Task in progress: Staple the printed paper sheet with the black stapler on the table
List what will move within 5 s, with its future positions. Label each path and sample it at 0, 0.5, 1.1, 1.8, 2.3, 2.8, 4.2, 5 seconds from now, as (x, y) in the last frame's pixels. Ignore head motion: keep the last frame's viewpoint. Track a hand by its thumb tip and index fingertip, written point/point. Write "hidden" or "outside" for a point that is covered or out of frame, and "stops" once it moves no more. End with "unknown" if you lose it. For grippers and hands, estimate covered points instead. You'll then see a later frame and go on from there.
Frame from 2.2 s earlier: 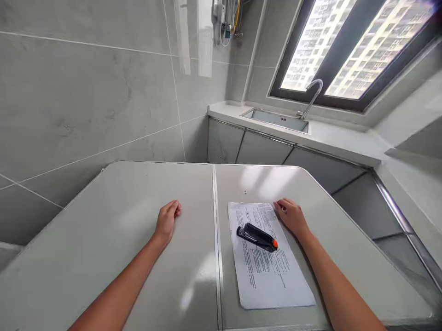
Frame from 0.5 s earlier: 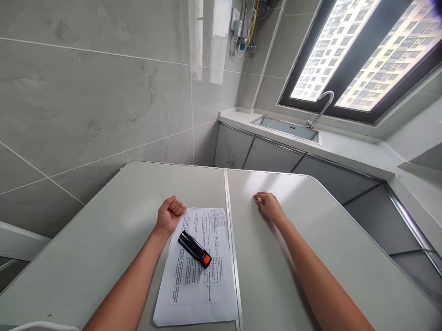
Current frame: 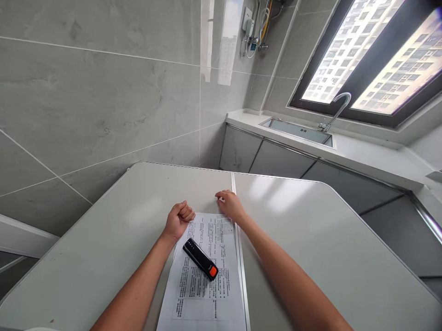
black stapler with orange button: (200, 259) (200, 259) (205, 243) (215, 240) (215, 239) (217, 240) (222, 232) (216, 244)
left hand: (187, 201)/(177, 215) (203, 209)/(189, 221) (198, 204)/(194, 221) (204, 207)/(204, 221) (200, 204)/(203, 216) (202, 206)/(206, 215) (196, 203)/(205, 206) (188, 204)/(183, 214)
right hand: (220, 200)/(215, 197) (218, 213)/(214, 213) (212, 252)/(214, 250) (219, 245)/(220, 242) (218, 245)/(219, 240) (220, 246)/(222, 233) (225, 242)/(213, 236) (216, 249)/(213, 239)

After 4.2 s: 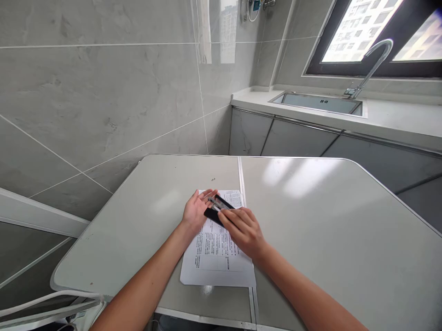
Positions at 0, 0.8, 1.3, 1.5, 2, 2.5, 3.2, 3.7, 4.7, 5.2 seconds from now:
printed paper sheet: (217, 241) (217, 241) (217, 241) (222, 246) (227, 245) (243, 247) (248, 248) stops
black stapler with orange button: (222, 211) (218, 223) (218, 225) (223, 229) (229, 227) (243, 227) (258, 235) stops
left hand: (200, 188)/(210, 190) (193, 188)/(189, 198) (201, 195)/(197, 189) (203, 191)/(198, 187) (202, 190)/(203, 189) (212, 193)/(215, 192) (230, 229)/(232, 226) (224, 223)/(232, 209) (217, 198)/(218, 210) (215, 194)/(216, 197)
right hand: (230, 222)/(216, 217) (222, 229)/(219, 220) (226, 234)/(222, 228) (232, 237)/(232, 234) (237, 236)/(238, 232) (256, 240)/(255, 233) (235, 223)/(223, 223) (244, 214)/(238, 212) (280, 192)/(277, 187) (281, 193)/(277, 188)

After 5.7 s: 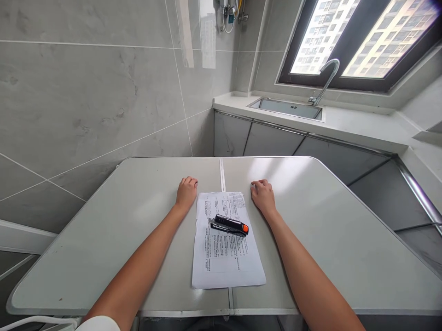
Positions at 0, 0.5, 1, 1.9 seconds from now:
printed paper sheet: (225, 241) (225, 241) (225, 241) (196, 245)
left hand: (195, 184)/(200, 184) (198, 184)/(197, 184) (197, 207)/(203, 207) (179, 218)/(175, 222)
right hand: (253, 188)/(251, 184) (254, 187)/(250, 181) (254, 189)/(246, 190) (207, 211)/(198, 214)

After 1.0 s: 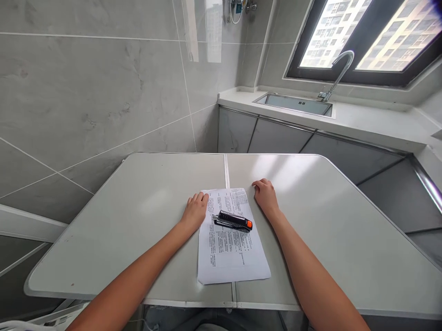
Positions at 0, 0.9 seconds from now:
printed paper sheet: (231, 236) (200, 239)
left hand: (201, 203)/(207, 203) (183, 212)/(179, 216)
right hand: (258, 186)/(250, 187) (211, 207)/(202, 209)

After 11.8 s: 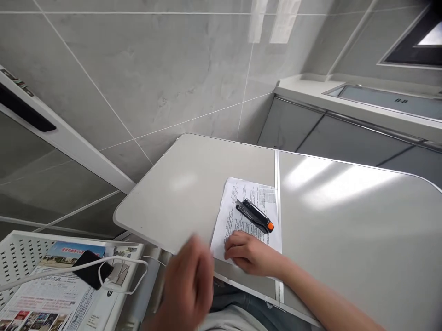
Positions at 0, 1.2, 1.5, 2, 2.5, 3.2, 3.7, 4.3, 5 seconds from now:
black stapler with orange button: (256, 216) (256, 216) (259, 208) (269, 197) stops
right hand: (235, 255)/(226, 263) (250, 231)/(243, 231) (258, 214)/(260, 206) (273, 201)/(269, 193) (271, 202)/(266, 196) stops

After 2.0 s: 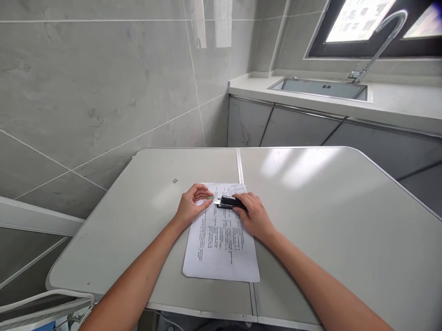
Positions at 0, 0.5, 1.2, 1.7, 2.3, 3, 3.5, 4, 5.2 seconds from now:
black stapler with orange button: (232, 203) (232, 205) (231, 207) (231, 206) (231, 206) (231, 206) (231, 207) (227, 220) (268, 210)
left hand: (213, 201)/(207, 191) (217, 208)/(216, 201) (213, 208)/(215, 204) (216, 208)/(218, 207) (215, 211)/(217, 212) (217, 209)/(218, 209) (208, 207)/(212, 210) (216, 215)/(210, 212) (232, 223)/(230, 205)
right hand: (237, 206)/(232, 199) (235, 208)/(230, 202) (234, 208)/(229, 202) (234, 209)/(229, 202) (233, 209)/(229, 202) (234, 209)/(228, 203) (234, 209)/(229, 203) (229, 221)/(225, 215) (270, 211)/(263, 206)

